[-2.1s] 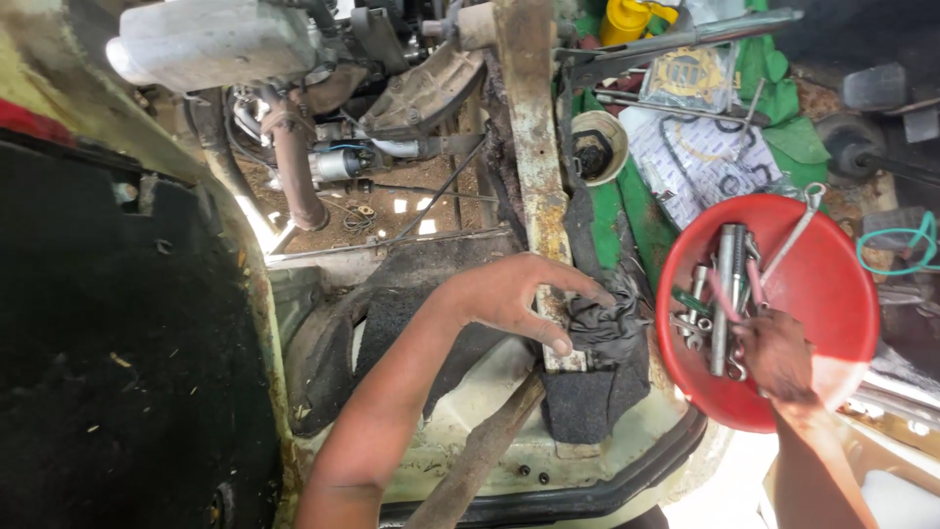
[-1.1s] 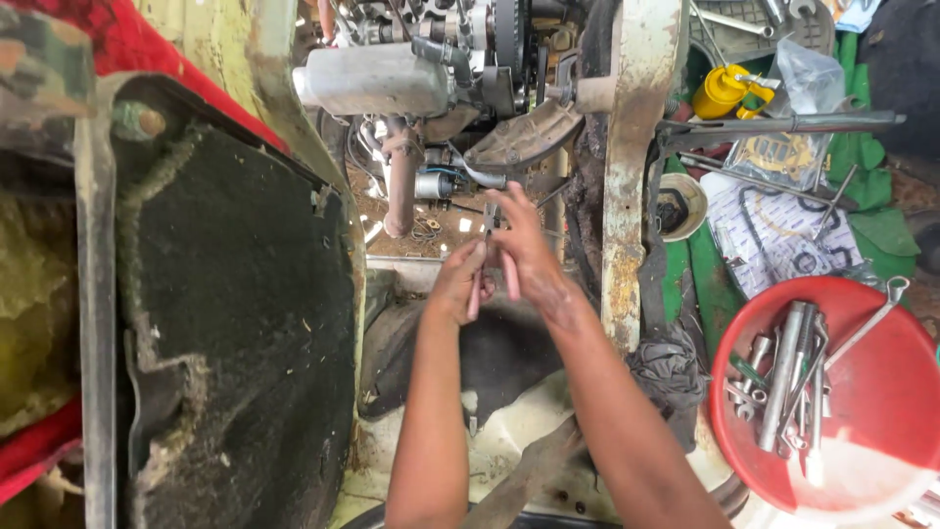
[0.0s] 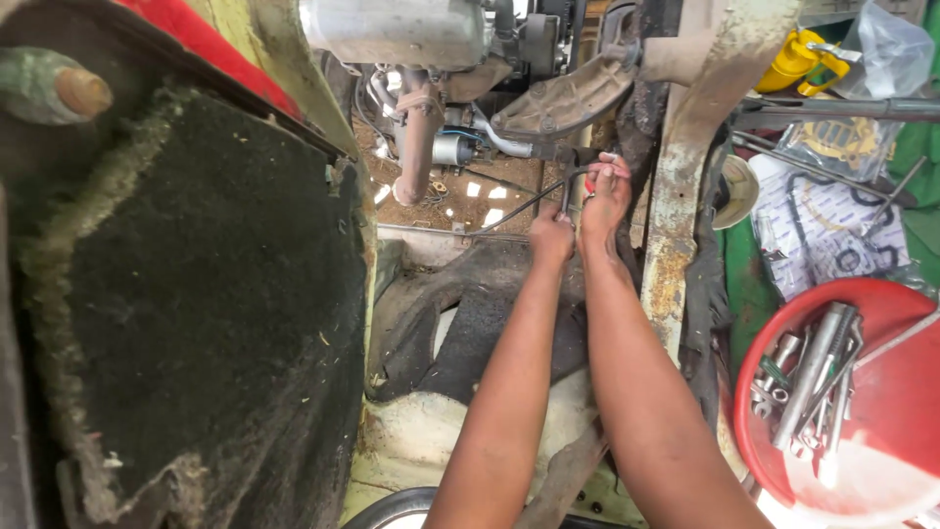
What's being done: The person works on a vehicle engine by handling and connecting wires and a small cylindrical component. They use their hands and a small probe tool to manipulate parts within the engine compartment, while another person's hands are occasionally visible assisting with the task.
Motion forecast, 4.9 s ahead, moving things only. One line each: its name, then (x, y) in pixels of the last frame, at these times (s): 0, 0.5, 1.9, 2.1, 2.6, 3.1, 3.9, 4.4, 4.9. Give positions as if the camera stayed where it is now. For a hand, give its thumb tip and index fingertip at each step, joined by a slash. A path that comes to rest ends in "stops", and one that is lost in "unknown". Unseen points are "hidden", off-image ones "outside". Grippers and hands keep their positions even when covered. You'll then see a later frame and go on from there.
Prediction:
pink-handled pliers: (582, 179) (573, 181) (572, 155) (587, 150) (593, 154) (587, 162) (580, 186) stops
long steel tube socket wrench: (808, 376) (808, 376) (808, 376) (808, 376) (808, 376) (808, 376) (808, 376) (817, 364) (822, 362)
steel socket handle with dark grip: (828, 360) (828, 360) (828, 360) (828, 360) (828, 360) (828, 360) (828, 360) (842, 376) (848, 360)
left hand: (566, 215)/(562, 201) (567, 215)/(565, 198) (553, 159)/(564, 171) (577, 147)/(598, 160) (583, 152)/(596, 161) (583, 155)/(593, 160) (605, 150)/(567, 167) (598, 143)/(560, 156) (605, 142)/(563, 160)
right hand: (606, 166)/(602, 154) (606, 157)/(597, 145) (577, 160)/(574, 154) (591, 159)/(586, 148) (596, 164)/(589, 150) (593, 170)/(588, 158) (806, 378)/(831, 356) (804, 379)/(869, 356) (797, 362)/(811, 343)

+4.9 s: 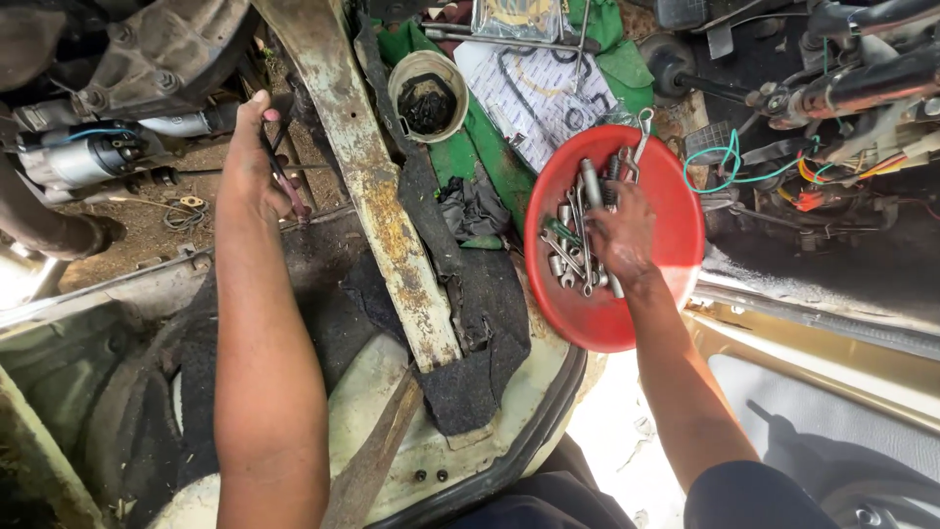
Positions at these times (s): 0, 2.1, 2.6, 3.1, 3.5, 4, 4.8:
pink-handled pliers: (279, 154) (256, 133) (258, 139) (257, 140) (260, 141) (265, 149) (274, 149)
long steel tube socket wrench: (602, 223) (596, 258) stops
steel socket handle with dark grip: (617, 213) (612, 252) stops
left hand: (268, 89)/(255, 127) (265, 107)/(251, 152) (263, 118)/(256, 150) (280, 118)/(268, 157) (281, 135)/(317, 166) (289, 149)/(309, 167) (297, 166)/(309, 163)

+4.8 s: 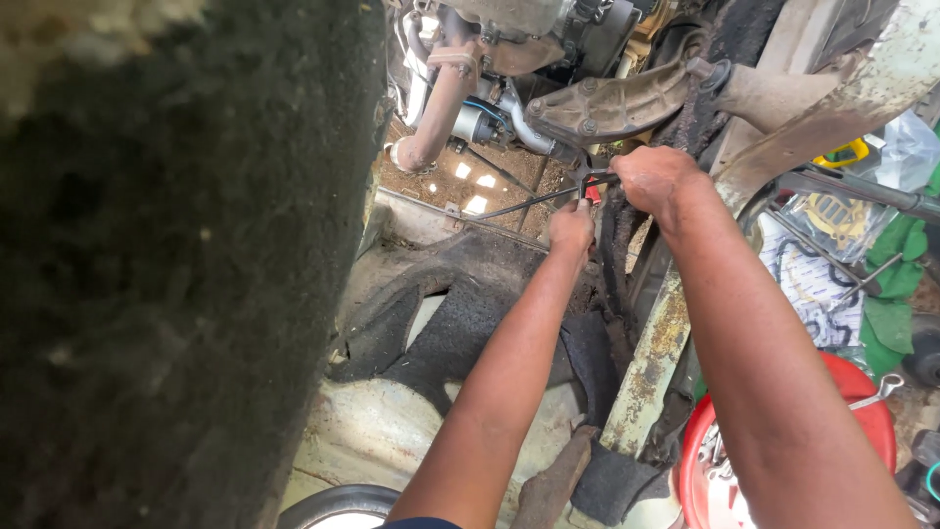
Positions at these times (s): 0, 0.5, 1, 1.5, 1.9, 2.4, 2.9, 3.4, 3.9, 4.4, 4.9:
pink-handled pliers: (589, 181) (587, 173) (575, 177) (579, 185) (574, 204) (577, 193) (576, 184) (575, 191) (574, 196) (576, 196) (567, 202)
left hand: (584, 199)/(586, 202) (594, 160)/(580, 191) (612, 164)/(599, 189) (596, 192)/(593, 204) (588, 202)/(568, 209) (591, 212)/(574, 203) (582, 209)/(573, 202) (582, 215)/(575, 211) (580, 210)/(573, 218) (595, 203)/(582, 214) (559, 185)/(572, 210)
right hand: (638, 179)/(623, 176) (601, 171)/(611, 171) (563, 173)/(611, 148) (599, 177)/(626, 183) (596, 217)/(567, 217) (590, 213)/(574, 203) (579, 209)/(554, 205) (560, 214)/(560, 216) (564, 218)/(553, 228) (587, 207)/(554, 207) (573, 217)/(567, 199)

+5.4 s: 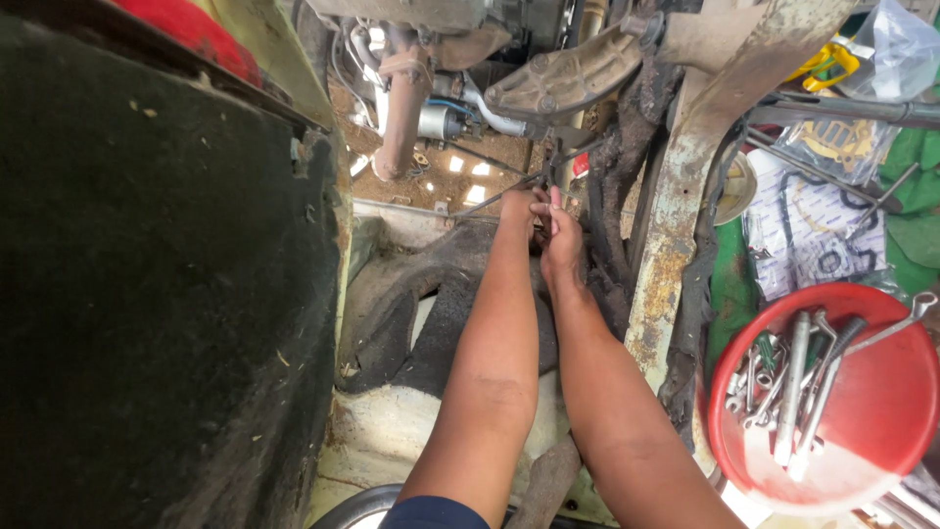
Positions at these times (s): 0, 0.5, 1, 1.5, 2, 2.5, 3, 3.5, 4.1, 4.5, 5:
left hand: (534, 195)/(541, 184) (529, 195)/(535, 179) (531, 194)/(541, 186) (574, 177)/(539, 181) (565, 192)/(542, 197) (565, 195)/(549, 191) (569, 193)/(554, 185) (570, 179)/(556, 175) (558, 177)/(558, 181) (558, 187)/(554, 184) (557, 177)/(551, 178)
right hand: (558, 207)/(543, 201) (554, 207)/(536, 214) (557, 205)/(538, 207) (562, 199)/(547, 189) (565, 201)/(553, 186) (555, 205)/(549, 186) (562, 210)/(551, 192) (575, 185)/(556, 178) (564, 183)/(552, 191) (554, 189)/(542, 189) (558, 185)/(543, 185)

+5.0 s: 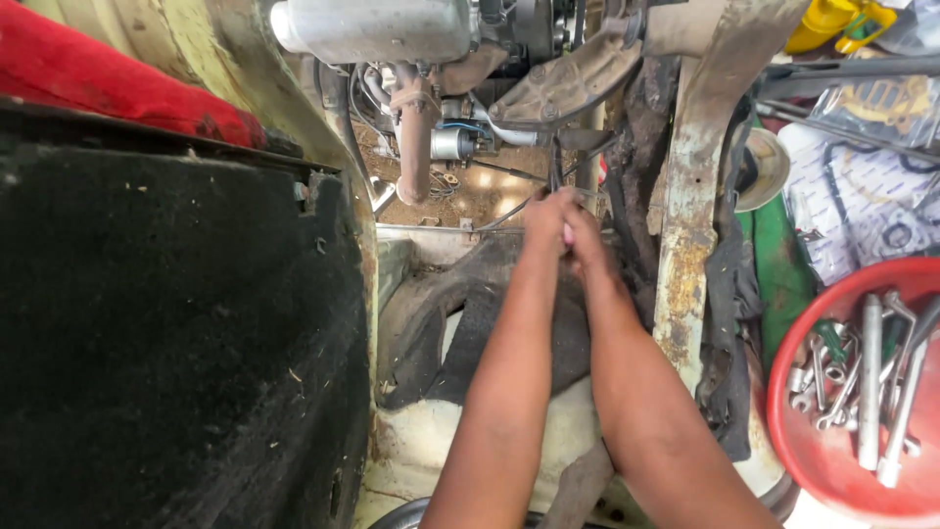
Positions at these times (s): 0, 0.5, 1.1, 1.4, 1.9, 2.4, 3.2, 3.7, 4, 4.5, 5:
pink-handled pliers: (558, 184) (550, 177) (547, 184) (550, 192) (544, 185) (546, 173) (548, 175) (540, 184) (544, 179) (538, 176) (545, 163)
left hand: (566, 187)/(561, 189) (562, 185)/(560, 193) (553, 188)/(554, 197) (550, 177)/(553, 196) (537, 174)/(544, 181) (538, 182)/(530, 193) (526, 151)/(536, 197) (556, 146)/(529, 171) (593, 183)/(571, 140) (551, 136)/(557, 129) (554, 137)/(558, 126)
right hand: (566, 195)/(553, 197) (554, 190)/(547, 214) (549, 188)/(541, 223) (564, 194)/(536, 197) (551, 190)/(544, 179) (549, 179)/(526, 182) (549, 166)/(543, 167) (539, 178)/(528, 197) (542, 179)/(550, 166) (533, 170)/(524, 180) (534, 168)/(524, 158)

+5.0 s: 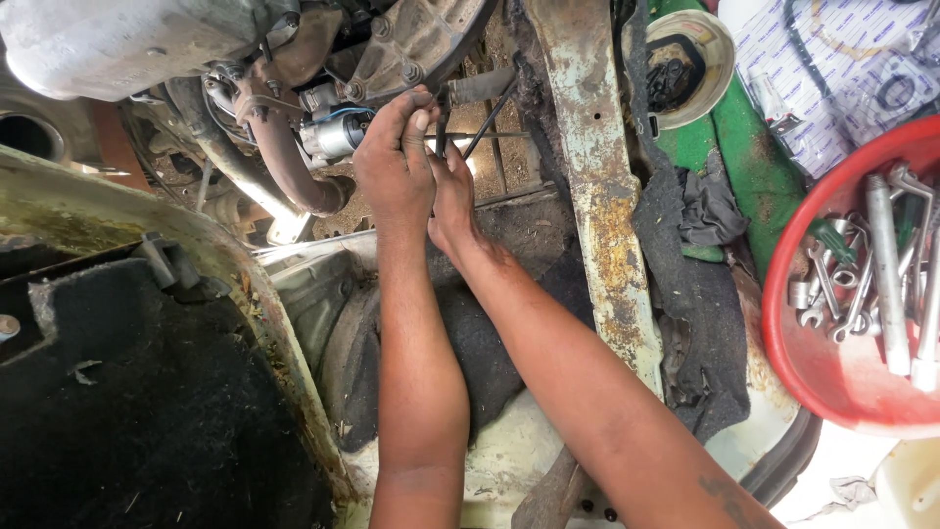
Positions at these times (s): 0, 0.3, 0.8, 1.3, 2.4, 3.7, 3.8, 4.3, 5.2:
pink-handled pliers: (442, 135) (444, 136) (449, 143) (444, 140) (441, 159) (434, 132) stops
left hand: (417, 110)/(419, 94) (415, 107)/(419, 91) (414, 109)/(418, 92) (415, 109)/(420, 94) (417, 120)/(413, 102) (422, 95)/(420, 90) (423, 95)/(420, 89) (427, 95)/(423, 92) (424, 93)/(425, 117)
right hand: (429, 146)/(417, 136) (432, 151)/(421, 144) (430, 160)/(428, 154) (434, 152)/(425, 142) (453, 160)/(430, 171) (438, 136)/(416, 135) (438, 136)/(415, 134) (441, 138)/(419, 134) (448, 141)/(432, 170)

